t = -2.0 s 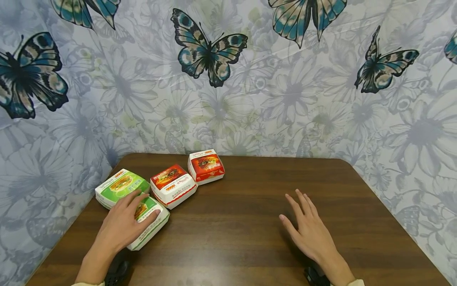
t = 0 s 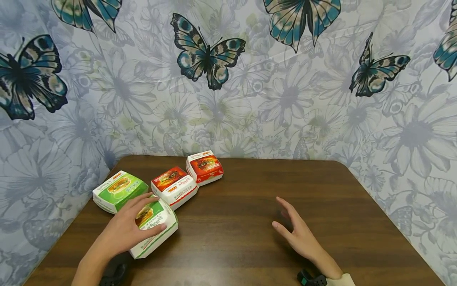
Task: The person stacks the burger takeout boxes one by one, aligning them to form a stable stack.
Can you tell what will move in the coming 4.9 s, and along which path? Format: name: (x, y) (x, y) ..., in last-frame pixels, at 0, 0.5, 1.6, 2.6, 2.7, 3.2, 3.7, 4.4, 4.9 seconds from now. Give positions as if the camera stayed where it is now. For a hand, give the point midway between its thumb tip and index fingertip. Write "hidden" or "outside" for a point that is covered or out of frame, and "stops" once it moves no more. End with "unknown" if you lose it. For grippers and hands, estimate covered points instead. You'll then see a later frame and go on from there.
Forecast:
green and white burger box: (153, 225) (161, 226) (189, 230) (215, 232) (216, 232) (225, 231) (234, 229) (246, 232) (251, 234)
left hand: (160, 214) (172, 216) (202, 222) (230, 229) (231, 229) (240, 229) (249, 227) (261, 231) (268, 235)
right hand: (276, 212) (275, 212) (275, 213) (272, 218) (271, 219) (270, 220) (268, 224) (265, 230) (264, 232)

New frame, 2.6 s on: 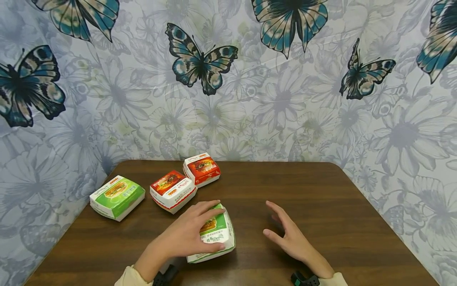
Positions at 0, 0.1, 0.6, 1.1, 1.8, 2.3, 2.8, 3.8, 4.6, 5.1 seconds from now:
green and white burger box: (210, 233) (211, 233) (219, 232) (229, 230) (240, 233) (245, 235) stops
left hand: (225, 229) (226, 230) (235, 230) (243, 227) (255, 232) (262, 236) (262, 237) (246, 237) (232, 232) (214, 211)
right hand: (266, 218) (265, 220) (264, 221) (262, 225) (259, 231) stops

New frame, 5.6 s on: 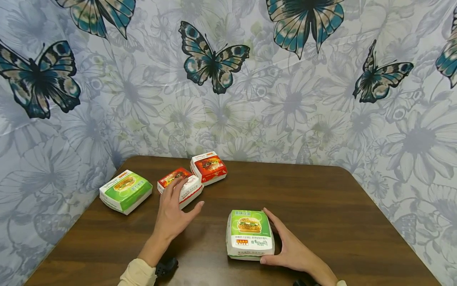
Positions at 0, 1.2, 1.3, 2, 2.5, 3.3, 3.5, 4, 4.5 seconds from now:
left hand: (194, 192) (169, 189) (168, 189) (167, 189) (166, 191) stops

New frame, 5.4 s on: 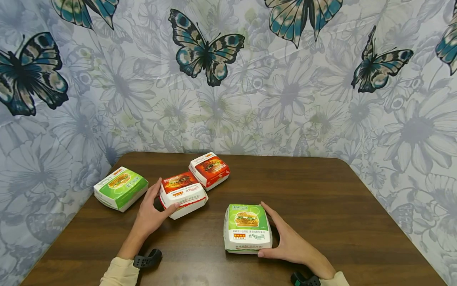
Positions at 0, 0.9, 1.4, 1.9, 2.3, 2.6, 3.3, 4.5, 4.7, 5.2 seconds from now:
red and white burger box with white front: (184, 194) (193, 197) (204, 196) (215, 198) (228, 204) (238, 208) (247, 212) (250, 214) stops
left hand: (167, 191) (177, 193) (187, 194) (197, 199) (212, 204) (225, 209) (233, 212) (236, 214) stops
right hand: (260, 228) (260, 228) (260, 228) (260, 228) (260, 228) (259, 229) (259, 230) (268, 220) stops

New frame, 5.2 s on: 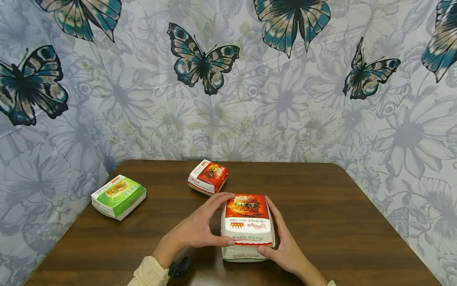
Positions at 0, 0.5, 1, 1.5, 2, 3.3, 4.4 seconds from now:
red and white burger box with white front: (248, 219) (241, 225) stops
red and white burger box with red front: (208, 177) (208, 177) (208, 177) (208, 177) (208, 178) (211, 178) (224, 171)
left hand: (234, 219) (218, 199) (197, 184) (193, 184) (198, 184) (201, 181) (204, 172)

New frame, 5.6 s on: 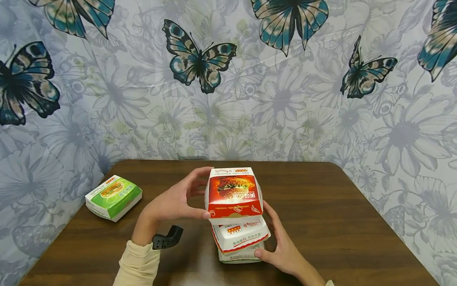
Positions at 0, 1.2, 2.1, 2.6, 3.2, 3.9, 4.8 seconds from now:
left hand: (212, 191) (215, 192) (211, 192) (207, 190) (155, 166) (109, 177) (115, 191)
right hand: (259, 227) (265, 222) (264, 190) (256, 185) (252, 190) (251, 191) (248, 192)

